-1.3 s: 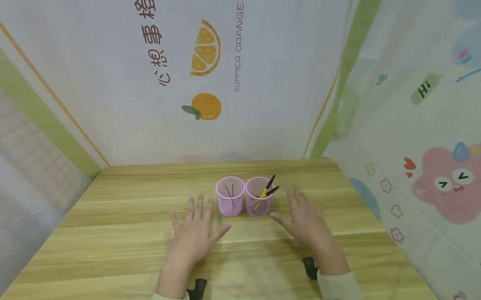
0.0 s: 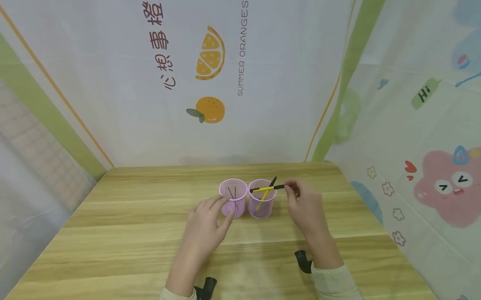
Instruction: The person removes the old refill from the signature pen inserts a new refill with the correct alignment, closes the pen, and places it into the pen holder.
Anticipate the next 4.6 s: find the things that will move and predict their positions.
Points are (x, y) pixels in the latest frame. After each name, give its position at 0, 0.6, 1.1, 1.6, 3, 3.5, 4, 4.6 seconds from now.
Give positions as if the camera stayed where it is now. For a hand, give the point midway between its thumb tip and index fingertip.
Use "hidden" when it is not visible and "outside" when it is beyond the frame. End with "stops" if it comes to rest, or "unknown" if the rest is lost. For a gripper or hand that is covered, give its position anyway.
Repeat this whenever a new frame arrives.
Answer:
yellow pen barrel: (264, 189) (250, 183) (253, 190) (250, 195) (247, 198) (251, 197) (252, 199) (252, 206)
black pen grip tip: (280, 187) (269, 182) (268, 190) (267, 197) (263, 198) (266, 199) (266, 199) (266, 209)
left hand: (227, 205) (241, 182) (244, 191) (241, 196) (236, 199) (241, 196) (241, 200) (242, 207)
right hand: (282, 187) (275, 184) (272, 189) (271, 198) (265, 199) (268, 199) (267, 202) (263, 210)

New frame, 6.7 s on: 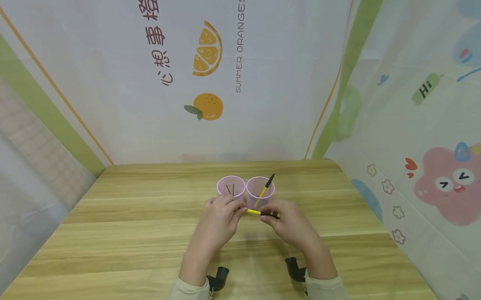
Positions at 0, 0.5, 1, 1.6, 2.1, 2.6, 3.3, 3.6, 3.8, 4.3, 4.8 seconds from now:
yellow pen barrel: (253, 212) (250, 217) (250, 217) (248, 218) (247, 216) (246, 217) (245, 217) (241, 216) (236, 217) (221, 229) (213, 236)
left hand: (242, 211) (243, 220) (243, 220) (241, 219) (239, 218) (239, 219) (238, 219) (235, 218) (230, 220) (216, 232) (206, 240)

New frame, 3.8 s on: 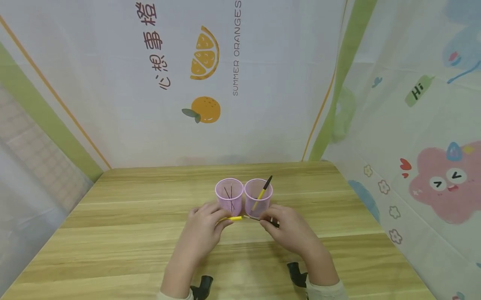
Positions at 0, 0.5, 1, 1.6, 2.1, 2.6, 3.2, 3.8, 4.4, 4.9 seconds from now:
yellow pen barrel: (234, 218) (221, 231) (211, 239) (209, 243) (206, 247) (205, 249) (204, 250) (181, 254) stops
black pen grip tip: (272, 223) (273, 222) (272, 222) (271, 222) (271, 223) (271, 224) (270, 224) (268, 225) (265, 229) (264, 230)
thin black pen refill: (252, 217) (253, 218) (252, 219) (252, 219) (252, 220) (251, 220) (250, 220) (249, 220) (248, 226) (249, 230)
left hand: (229, 221) (214, 234) (204, 242) (203, 246) (200, 250) (198, 251) (198, 249) (213, 236) (238, 224) (241, 233)
right hand: (257, 226) (258, 225) (257, 226) (256, 226) (256, 227) (256, 227) (256, 228) (253, 229) (251, 233) (250, 233)

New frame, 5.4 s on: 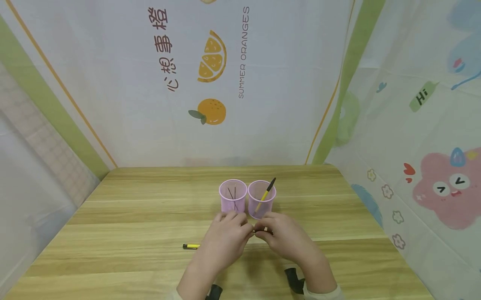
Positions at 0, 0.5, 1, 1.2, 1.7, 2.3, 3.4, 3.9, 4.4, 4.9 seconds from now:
black pen grip tip: (265, 231) (270, 230) (272, 226) (275, 224) (275, 223) (275, 218) (279, 222) (280, 222) (279, 224) (276, 225)
left hand: (248, 234) (242, 232) (237, 230) (235, 230) (234, 230) (239, 234) (245, 237) stops
right hand: (251, 235) (256, 234) (260, 230) (262, 228) (263, 228) (265, 222) (268, 226) stops

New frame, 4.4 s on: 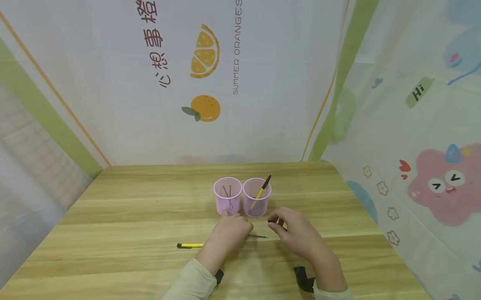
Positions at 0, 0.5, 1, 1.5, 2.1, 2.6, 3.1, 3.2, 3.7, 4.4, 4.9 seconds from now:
black pen grip tip: (274, 223) (271, 223) (271, 224) (273, 227) (272, 229) (267, 222) (269, 223) (269, 224) (265, 225) (265, 223) (261, 220)
thin black pen refill: (228, 196) (228, 196) (228, 196) (228, 196) (228, 196) (228, 196) (228, 196) (225, 200) (223, 198) (220, 193) (238, 190)
left hand: (241, 236) (242, 236) (241, 235) (247, 228) (242, 211) (221, 183) (221, 189) (221, 190) (219, 191) (216, 189) (234, 189)
right hand: (264, 226) (261, 227) (261, 228) (263, 231) (262, 233) (257, 226) (259, 227) (259, 228) (256, 229) (256, 227) (251, 224)

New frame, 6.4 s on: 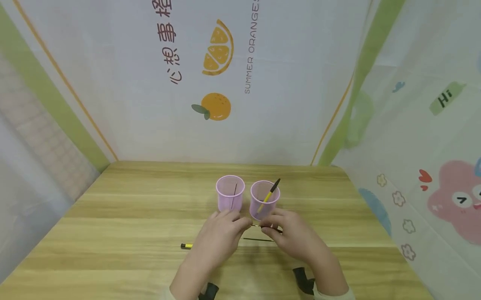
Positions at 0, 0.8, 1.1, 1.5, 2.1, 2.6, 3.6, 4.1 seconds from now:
yellow pen barrel: (188, 246) (188, 246) (188, 246) (188, 246) (188, 246) (206, 250) (231, 245) (233, 247)
black pen grip tip: (273, 228) (268, 239) (269, 241) (269, 244) (271, 239) stops
thin black pen refill: (256, 225) (253, 238) (257, 237) (257, 240) (256, 236) stops
left hand: (246, 228) (254, 232) (256, 235) (257, 237) (209, 232) (201, 255) (219, 247) (223, 249)
right hand: (257, 232) (251, 238) (251, 240) (255, 248) (259, 241) stops

